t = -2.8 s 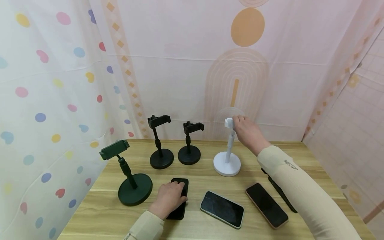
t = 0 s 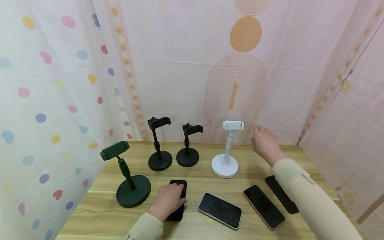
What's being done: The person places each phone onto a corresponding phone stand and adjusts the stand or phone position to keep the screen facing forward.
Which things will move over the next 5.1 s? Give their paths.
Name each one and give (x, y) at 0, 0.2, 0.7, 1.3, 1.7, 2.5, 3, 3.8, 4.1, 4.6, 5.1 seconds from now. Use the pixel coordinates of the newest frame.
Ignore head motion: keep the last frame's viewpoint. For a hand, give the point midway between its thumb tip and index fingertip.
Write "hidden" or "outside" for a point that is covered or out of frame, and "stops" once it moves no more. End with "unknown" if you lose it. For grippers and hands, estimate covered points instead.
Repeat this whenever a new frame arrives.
right hand: (244, 133) (247, 137) (250, 155) (249, 170) (250, 175) (250, 183) (252, 193) (256, 209) (256, 211) stops

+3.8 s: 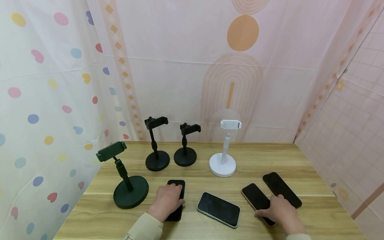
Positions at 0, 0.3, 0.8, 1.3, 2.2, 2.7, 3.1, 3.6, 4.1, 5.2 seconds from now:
phone with pink case: (260, 203) (260, 203) (260, 203) (260, 203) (260, 203) (260, 203) (260, 203) (260, 201) (259, 200) (253, 185)
right hand: (254, 207) (254, 209) (253, 210) (254, 211) (255, 213) (255, 213) (255, 212) (255, 211) (253, 209) (247, 194)

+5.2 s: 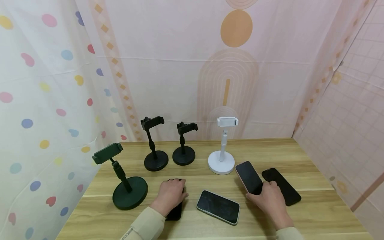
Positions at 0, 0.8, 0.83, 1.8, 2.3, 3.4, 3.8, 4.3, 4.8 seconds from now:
phone with pink case: (251, 181) (244, 172) (244, 171) (239, 162) (233, 153) (228, 127) (227, 123) stops
left hand: (177, 191) (187, 175) (188, 174) (201, 149) (204, 137) (211, 125) stops
right hand: (246, 191) (239, 181) (239, 180) (230, 170) (224, 161) (216, 137) (215, 133) (216, 130) (217, 130)

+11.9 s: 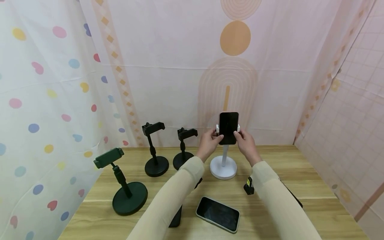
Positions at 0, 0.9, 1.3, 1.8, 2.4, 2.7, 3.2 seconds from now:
left hand: (213, 131) (210, 144) (203, 151) (194, 157) (179, 156) (176, 155) (177, 147)
right hand: (225, 130) (230, 140) (231, 148) (227, 159) (226, 179) (226, 188) (227, 193)

